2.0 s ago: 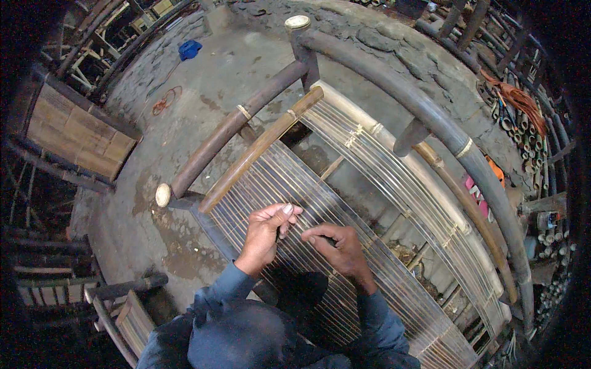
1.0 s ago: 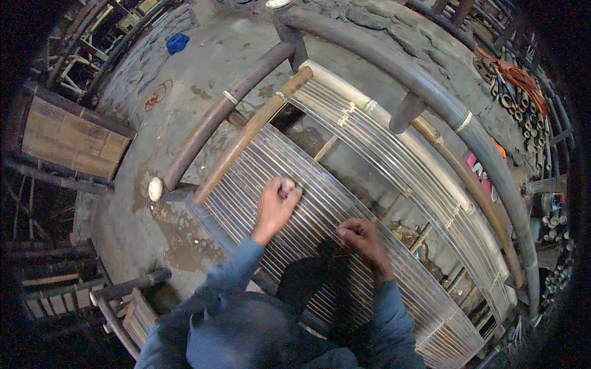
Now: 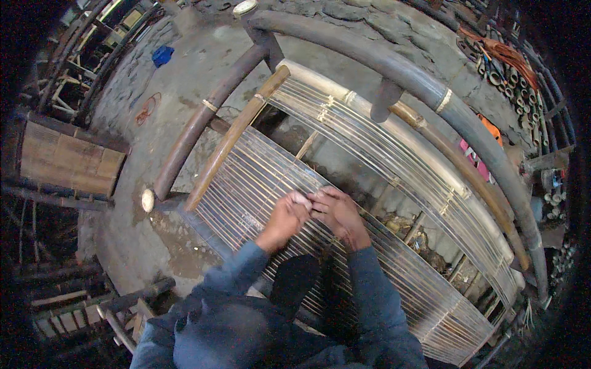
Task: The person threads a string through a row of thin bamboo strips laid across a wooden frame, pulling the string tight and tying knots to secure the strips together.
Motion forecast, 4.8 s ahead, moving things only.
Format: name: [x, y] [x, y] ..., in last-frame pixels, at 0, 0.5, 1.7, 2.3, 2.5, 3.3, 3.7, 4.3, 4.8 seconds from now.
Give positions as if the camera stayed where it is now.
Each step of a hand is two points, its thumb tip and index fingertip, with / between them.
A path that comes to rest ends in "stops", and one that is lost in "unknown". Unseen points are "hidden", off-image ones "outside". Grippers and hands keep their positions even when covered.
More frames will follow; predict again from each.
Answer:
thin brown string: [309, 201] [337, 190] [269, 140] [274, 123] [274, 129] [281, 134] [294, 147] [310, 186] [306, 170]
left hand: [308, 206]/[309, 208] [326, 191]/[334, 184] [262, 154]/[271, 153] [265, 136]/[277, 134] [269, 143]/[280, 138] [276, 146]/[286, 146] [284, 156]/[291, 155] [299, 187]/[302, 192] [287, 168]/[289, 165]
right hand: [318, 192]/[316, 193] [348, 193]/[347, 199] [354, 173]/[350, 174] [334, 168]/[328, 166] [294, 161]/[289, 164] [294, 170]/[290, 177] [306, 168]/[299, 163] [313, 190]/[304, 178] [326, 170]/[326, 163]

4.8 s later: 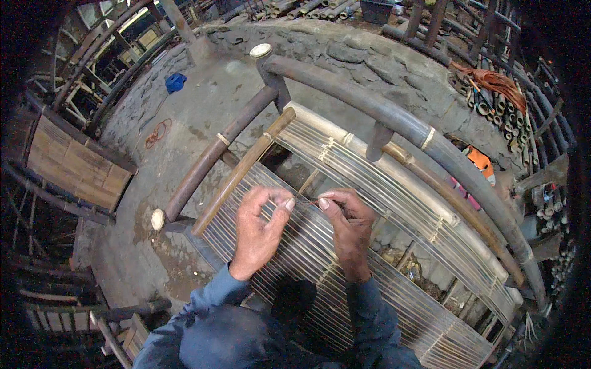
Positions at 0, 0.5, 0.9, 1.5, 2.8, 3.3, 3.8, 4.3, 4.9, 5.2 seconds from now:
thin brown string: [307, 201] [291, 219] [290, 203] [295, 196] [291, 212] [293, 227] [279, 227] [294, 212] [294, 222] [267, 237]
left hand: [292, 199]/[293, 197] [287, 223]/[293, 221] [282, 209]/[285, 202] [287, 203]/[288, 196] [283, 206]/[282, 210] [286, 219]/[299, 223] [274, 229]/[276, 227] [288, 216]/[289, 210] [286, 218]/[287, 214] [262, 205]/[264, 198]
right hand: [324, 202]/[324, 196] [298, 230]/[293, 223] [297, 205]/[295, 207] [300, 204]/[298, 203] [303, 213]/[307, 202] [300, 233]/[298, 222] [286, 236]/[285, 229] [300, 213]/[300, 210] [301, 222]/[299, 226] [272, 276]/[272, 272]

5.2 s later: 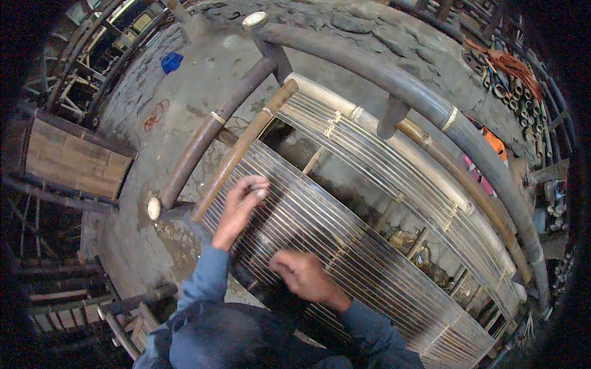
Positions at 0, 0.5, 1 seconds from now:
thin brown string: [270, 226] [323, 249] [383, 236]
left hand: [263, 191]/[265, 182] [330, 266]/[330, 273] [363, 237]/[358, 229]
right hand: [275, 268]/[275, 264] [321, 204]/[315, 214] [407, 243]/[404, 240]

